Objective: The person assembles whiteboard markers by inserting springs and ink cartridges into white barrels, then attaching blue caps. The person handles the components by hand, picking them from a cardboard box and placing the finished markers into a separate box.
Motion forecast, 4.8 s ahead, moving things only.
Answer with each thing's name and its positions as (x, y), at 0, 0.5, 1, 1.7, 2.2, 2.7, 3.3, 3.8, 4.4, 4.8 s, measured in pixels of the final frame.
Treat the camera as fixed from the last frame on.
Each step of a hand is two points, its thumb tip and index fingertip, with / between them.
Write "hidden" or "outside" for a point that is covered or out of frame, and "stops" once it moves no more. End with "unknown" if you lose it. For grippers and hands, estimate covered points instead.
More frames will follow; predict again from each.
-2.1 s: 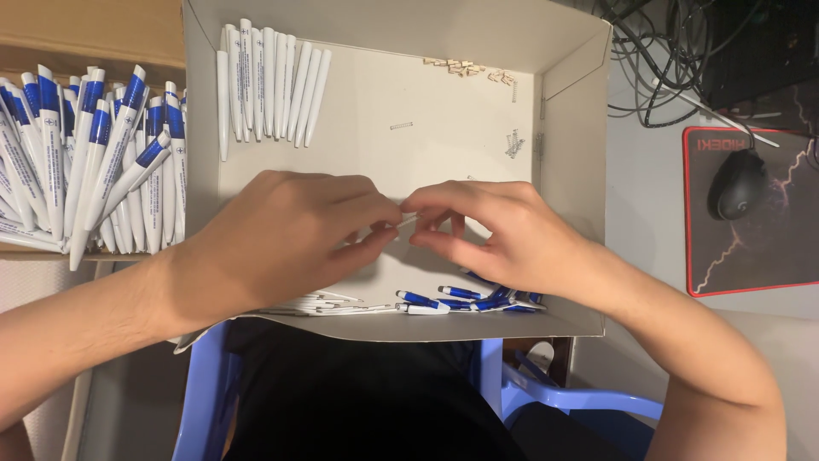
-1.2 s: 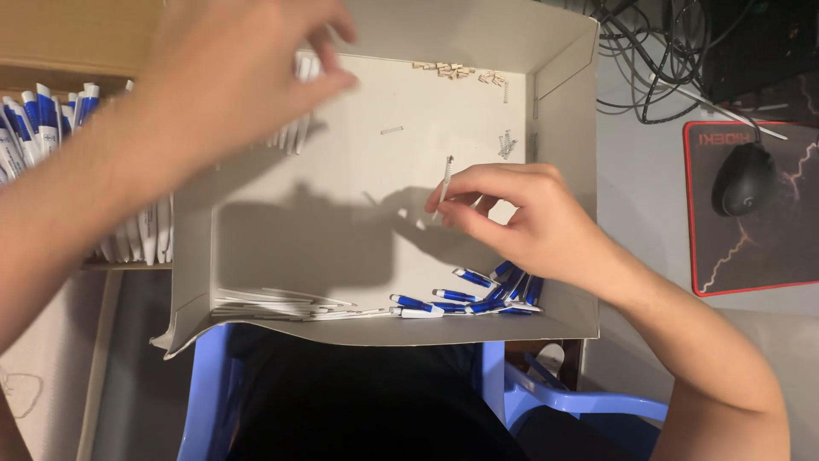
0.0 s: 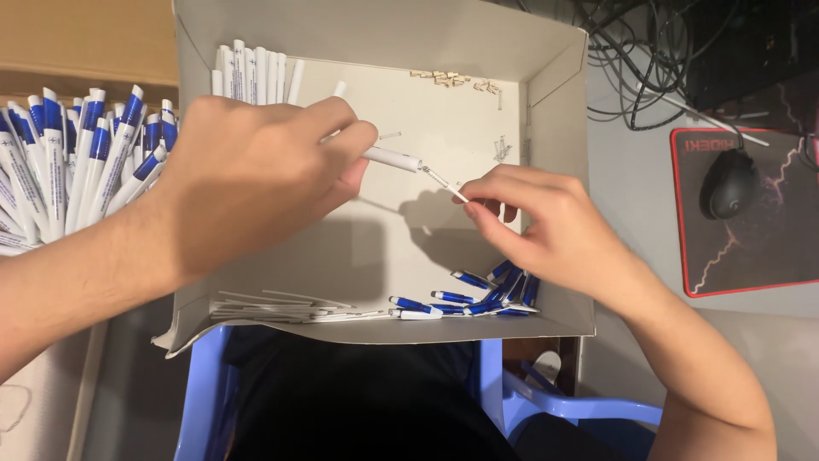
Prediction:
white pen barrel: (369, 152) (356, 172) (342, 162) (333, 198) (336, 298) (374, 247) (378, 230) (380, 237) stops
white pen barrel: (337, 95) (355, 125) stops
small brass-colored insert: hidden hidden hidden hidden hidden (433, 142) (439, 225) (416, 242) (415, 247) (410, 252)
left hand: (337, 136)/(308, 173) (324, 153)/(295, 192) (333, 179)/(324, 176) (334, 209)/(331, 203) (331, 304)/(330, 311) (358, 263)/(362, 270) (365, 240)/(368, 231) (366, 248)/(377, 237) stops
right hand: (471, 207)/(463, 205) (457, 206)/(443, 198) (436, 115)/(413, 63) (464, 85)/(455, 83) (457, 116)/(451, 105) (442, 150)/(434, 148) (448, 229)/(432, 230) (421, 241)/(424, 250) (420, 247)/(420, 252) (410, 254)/(412, 254)

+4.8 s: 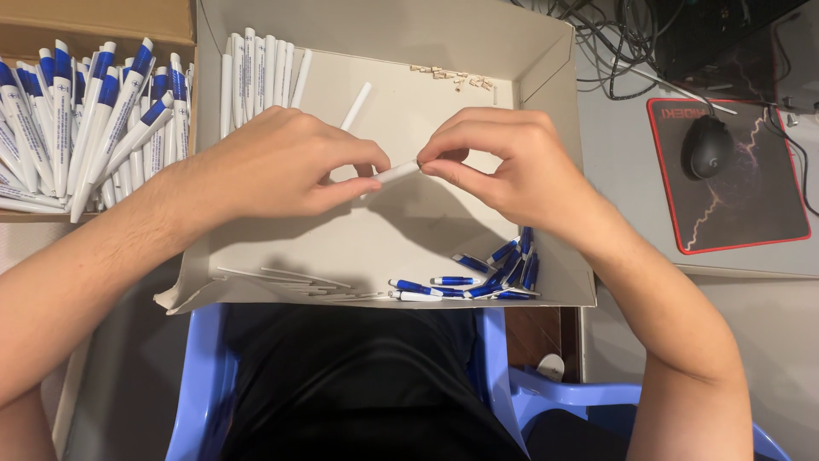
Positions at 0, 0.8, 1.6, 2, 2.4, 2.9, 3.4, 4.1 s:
white pen barrel: (385, 177) (384, 165) (381, 144) (385, 146) (379, 146) (370, 147) stops
small brass-colored insert: (421, 165) (422, 143) (437, 129) hidden hidden hidden hidden (426, 147)
blue pen cap with white clip: (472, 262) hidden (479, 124) (458, 139) (452, 147) (442, 156) (449, 151) (454, 149)
left hand: (372, 185)/(379, 177) (371, 174)/(372, 171) (374, 151)/(379, 148) (373, 151)/(382, 151) (365, 147)/(365, 140) (352, 152)/(348, 137) (353, 151)/(351, 136) (351, 148)/(354, 133)
right hand: (421, 166)/(423, 168) (458, 264)/(488, 252) (515, 127)/(524, 115) (493, 138)/(502, 129) (489, 149)/(493, 140) (475, 164)/(482, 158) (482, 150)/(488, 148) (485, 146)/(496, 149)

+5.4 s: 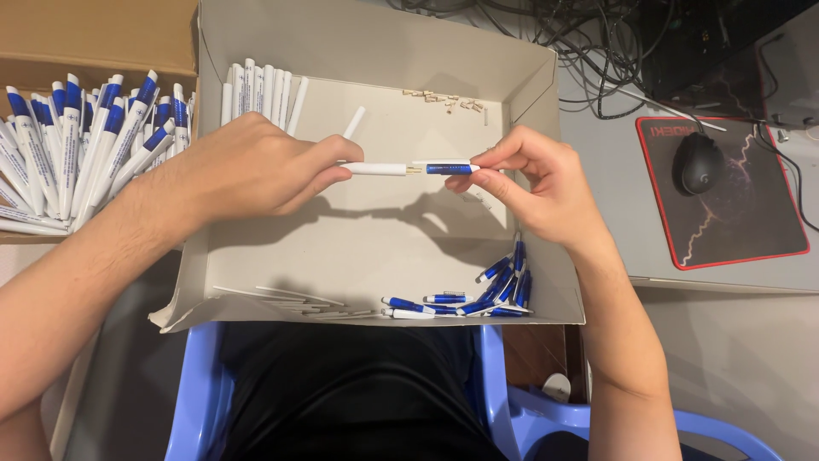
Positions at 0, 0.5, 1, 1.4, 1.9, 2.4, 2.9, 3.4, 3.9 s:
white pen barrel: (358, 168) (360, 168) (360, 169) (361, 172) (370, 200) (371, 228) (362, 238) (360, 225) (358, 227)
blue pen cap with white clip: (447, 168) (444, 168) (441, 173) (434, 178) (452, 203) (453, 222) (433, 224) (430, 211) (426, 221)
left hand: (337, 169)/(342, 157) (340, 170)/(347, 157) (340, 170)/(347, 158) (345, 178)/(351, 160) (367, 211)/(368, 196) (362, 248)/(368, 220) (346, 251)/(361, 236) (350, 234)/(356, 224) (342, 235)/(360, 222)
right hand: (471, 173)/(480, 173) (468, 175)/(476, 173) (464, 179)/(474, 176) (456, 190)/(465, 187) (479, 207)/(486, 199) (488, 227)/(490, 220) (456, 229)/(438, 207) (443, 219)/(426, 196) (443, 224)/(436, 238)

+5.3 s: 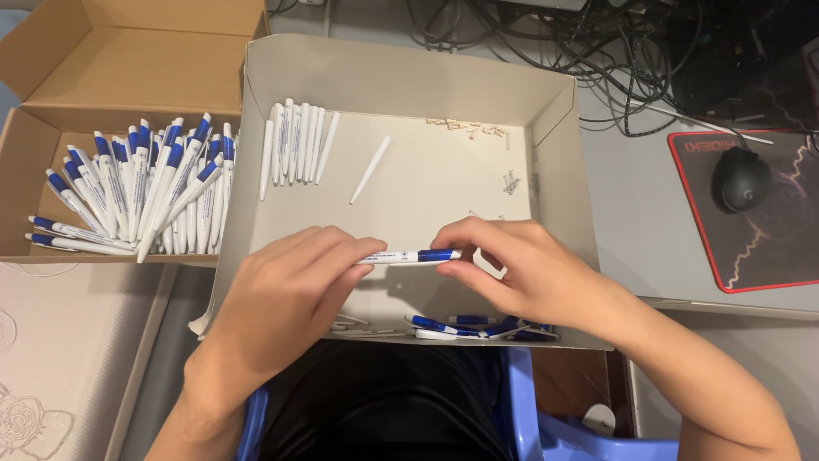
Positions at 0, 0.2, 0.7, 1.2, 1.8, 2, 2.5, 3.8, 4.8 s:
white pen barrel: (375, 259) (383, 257) (385, 259) (377, 253) (393, 266) (399, 273) (177, 150) hidden hidden
blue pen cap with white clip: (436, 255) (440, 258) (444, 258) (438, 247) (445, 265) (446, 276) (181, 81) hidden hidden
left hand: (362, 263)/(375, 252) (364, 265)/(384, 250) (372, 264)/(373, 259) (371, 261)/(380, 246) (377, 261)/(384, 266) (331, 259)/(384, 271) (186, 177)/(191, 162) (224, 182)/(216, 174) (308, 296)/(302, 298)
right hand: (445, 272)/(439, 254) (456, 252)/(454, 267) (451, 262)/(451, 270) (437, 284)/(431, 230) (450, 262)/(471, 276) (448, 267)/(490, 284) (475, 256)/(471, 262) (476, 325)/(470, 318) (486, 217)/(487, 209)

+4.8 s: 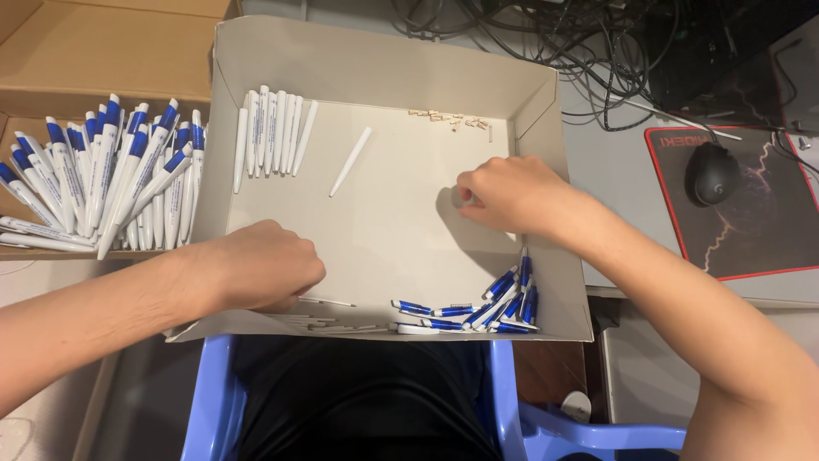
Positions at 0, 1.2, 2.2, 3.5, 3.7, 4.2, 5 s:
white pen barrel: (351, 161) (351, 161) (351, 161) (351, 161) (351, 158) (363, 154) (347, 229)
thin white ink cartridge: (314, 301) (381, 213) (381, 215) (421, 215) (418, 217) (414, 217) (407, 219)
left hand: (286, 290)/(279, 292) (344, 218)/(352, 217) (345, 214)/(352, 215) (349, 155)/(351, 141) (344, 160)/(328, 153) (345, 158)/(342, 157) (321, 228)/(326, 226)
right hand: (468, 207)/(470, 199) (467, 218)/(467, 218) (471, 230)/(474, 232) (422, 194)/(414, 201) (419, 204)/(415, 212) (424, 185)/(421, 195) (421, 220)/(422, 220)

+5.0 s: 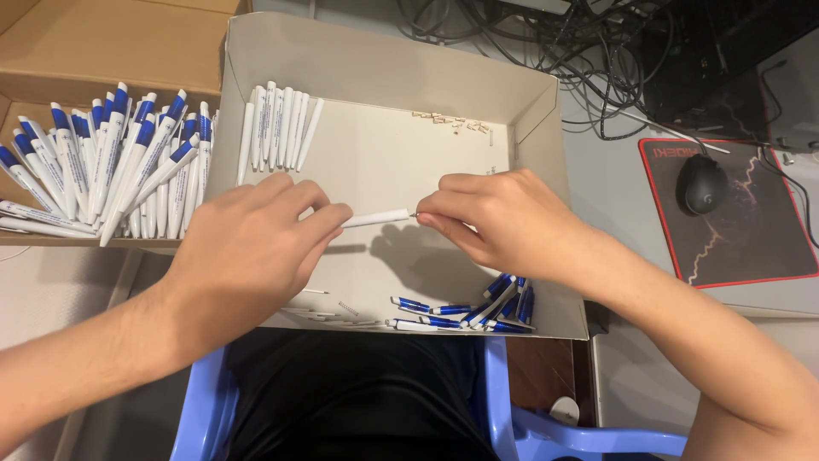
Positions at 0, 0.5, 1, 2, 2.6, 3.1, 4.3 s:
white pen barrel: (360, 220) (362, 241) (345, 236) (347, 228) (349, 230) (355, 232) (351, 238)
small brass-colored insert: hidden hidden hidden hidden (454, 120) (401, 203) (393, 217)
left hand: (329, 221)/(334, 219) (340, 242)/(345, 239) (338, 241)/(342, 234) (343, 244)/(341, 241) stops
right hand: (427, 217)/(428, 217) (430, 234)/(409, 225) (419, 156)/(394, 137) (468, 125)/(470, 132) (473, 123)/(450, 122) (405, 205)/(406, 204) (398, 242)/(380, 211)

